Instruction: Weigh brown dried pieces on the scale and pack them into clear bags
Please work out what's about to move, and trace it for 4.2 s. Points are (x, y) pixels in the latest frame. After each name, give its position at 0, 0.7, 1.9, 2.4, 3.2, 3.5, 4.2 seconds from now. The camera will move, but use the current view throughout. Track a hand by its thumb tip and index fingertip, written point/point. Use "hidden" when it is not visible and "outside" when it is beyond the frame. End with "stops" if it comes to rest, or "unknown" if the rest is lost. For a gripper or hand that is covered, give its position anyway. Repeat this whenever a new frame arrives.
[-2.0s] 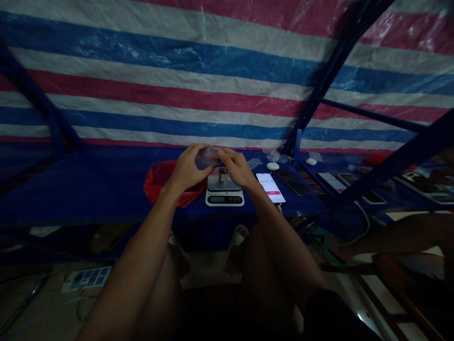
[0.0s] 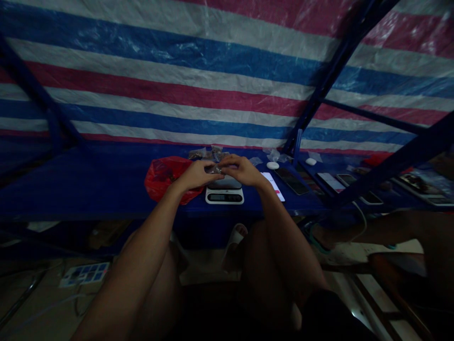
small clear bag of brown pieces: (218, 168) (217, 163) (199, 154) stops
small clear plastic bag: (214, 170) (223, 163) (226, 171) stops
left hand: (224, 177)/(220, 173) (226, 171)/(225, 158) (204, 155)/(194, 149) (186, 184)/(189, 184) (192, 186)/(199, 186) (191, 181)/(195, 182) (231, 161)/(234, 158)
right hand: (220, 171)/(216, 168) (215, 166)/(217, 159) (224, 175)/(224, 164) (225, 157)/(225, 153) (226, 161)/(224, 159) (227, 164)/(225, 159) (234, 164)/(228, 161)

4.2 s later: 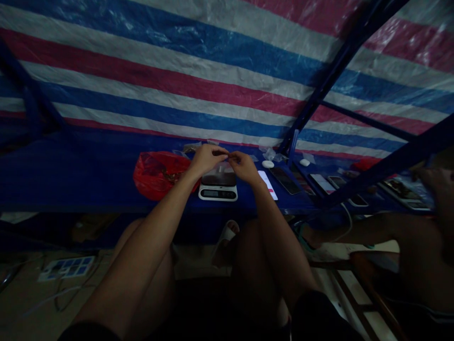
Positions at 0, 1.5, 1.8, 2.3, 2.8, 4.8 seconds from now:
left hand: (227, 157)/(230, 154) (196, 171)/(197, 174) (183, 183)/(187, 180) (183, 183)/(188, 183) (193, 166)/(193, 164) unknown
right hand: (230, 160)/(224, 157) (232, 167)/(230, 167) (233, 163)/(230, 166) (227, 158)/(223, 159) stops

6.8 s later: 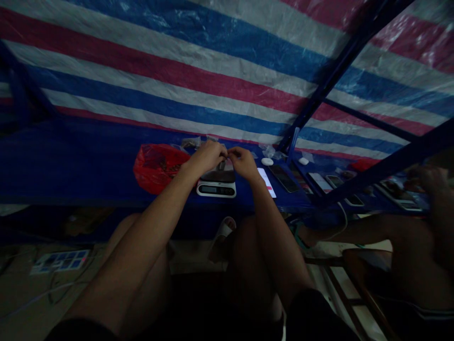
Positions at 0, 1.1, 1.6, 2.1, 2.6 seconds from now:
left hand: (222, 158)/(229, 159) (186, 144)/(194, 140) (151, 158)/(157, 156) unknown
right hand: (230, 154)/(224, 154) (202, 158)/(194, 156) (187, 171)/(181, 171) (182, 169)/(179, 169) (185, 170)/(180, 168)

